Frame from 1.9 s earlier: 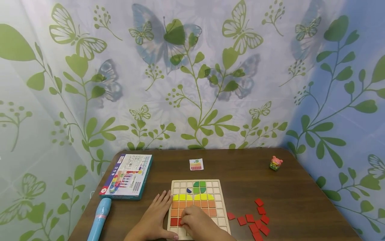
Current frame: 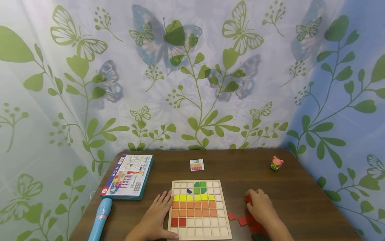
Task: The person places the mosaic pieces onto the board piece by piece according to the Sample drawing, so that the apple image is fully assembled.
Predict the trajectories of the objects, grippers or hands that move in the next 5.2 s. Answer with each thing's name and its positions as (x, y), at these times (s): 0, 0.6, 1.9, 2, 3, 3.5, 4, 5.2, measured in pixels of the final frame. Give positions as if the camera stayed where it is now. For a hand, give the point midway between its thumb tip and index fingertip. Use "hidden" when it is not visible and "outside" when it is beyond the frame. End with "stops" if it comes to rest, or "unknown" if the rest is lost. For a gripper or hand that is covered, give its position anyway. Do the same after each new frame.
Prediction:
red square tile: (247, 199) (197, 218) (190, 222) stops
red square tile: (260, 211) (260, 211) hidden hidden (226, 204) (200, 223) stops
right hand: (249, 201) (201, 221) (244, 205) (248, 206) (228, 209) (202, 228) (203, 228) (242, 221)

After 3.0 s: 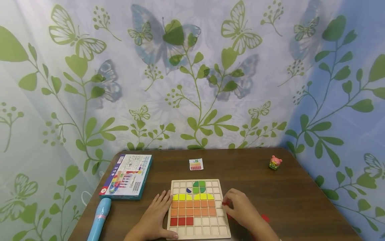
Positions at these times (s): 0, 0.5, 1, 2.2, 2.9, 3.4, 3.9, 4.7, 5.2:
red square tile: (225, 203) (199, 222) stops
red square tile: (241, 220) (241, 220) (241, 220) (240, 218) (214, 215) (205, 221) stops
red square tile: (249, 218) (249, 218) (249, 218) (249, 218) (249, 218) (249, 218) (249, 217) (249, 216) (239, 210)
right hand: (227, 207) (201, 227) (202, 226) (241, 220) (216, 219) (207, 224) (220, 212) (251, 218) (240, 212)

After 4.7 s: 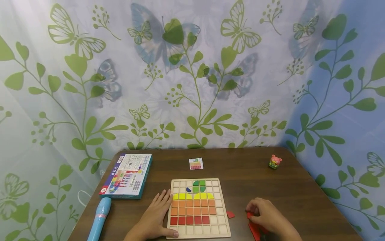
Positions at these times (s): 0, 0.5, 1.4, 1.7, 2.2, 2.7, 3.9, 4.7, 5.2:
red square tile: (249, 215) (239, 209) (213, 219) stops
red quarter-circle tile: (230, 214) (230, 214) (230, 214) (230, 214) (230, 214) (230, 214) (230, 214) (208, 207) (179, 223)
right hand: (252, 217) (240, 211) (216, 223) (217, 223) (215, 223) (238, 205) (232, 218) (207, 209) (180, 227)

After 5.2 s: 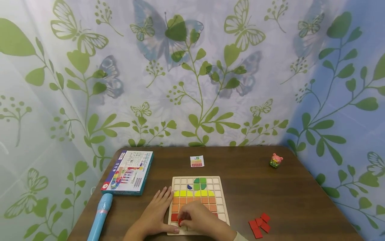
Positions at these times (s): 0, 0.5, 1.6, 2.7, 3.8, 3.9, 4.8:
red quarter-circle tile: (180, 220) (175, 224) stops
red square tile: (257, 233) (257, 233) (257, 233) hidden (255, 229) (253, 225) (245, 212)
red square tile: (253, 224) (253, 224) (253, 224) hidden (252, 222) (250, 219) (241, 207)
right hand: (181, 224) (175, 224) (175, 228) (212, 204) (255, 228) (252, 225) (246, 215)

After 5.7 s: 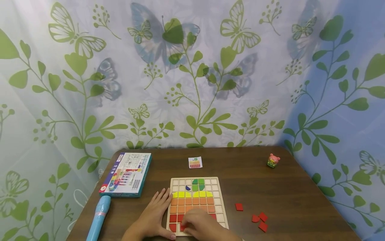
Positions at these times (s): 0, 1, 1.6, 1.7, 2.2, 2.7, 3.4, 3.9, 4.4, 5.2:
red square tile: (239, 207) (239, 207) (239, 207) (239, 206) (236, 204) (230, 199) (189, 227) stops
right hand: (186, 230) (190, 220) (237, 202) (240, 206) (238, 206) (232, 203) (192, 230) (191, 234) (211, 218) (266, 217)

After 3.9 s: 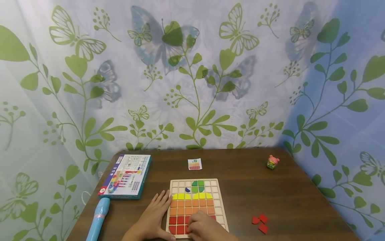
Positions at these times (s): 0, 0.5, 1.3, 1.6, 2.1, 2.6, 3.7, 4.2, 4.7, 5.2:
red square tile: (263, 218) (263, 218) (263, 218) (261, 216) (252, 205) (219, 206) (196, 228) stops
right hand: (191, 236) (210, 220) (266, 219) (263, 218) (254, 207) (219, 210) (200, 234) (230, 207) (263, 224) (266, 227)

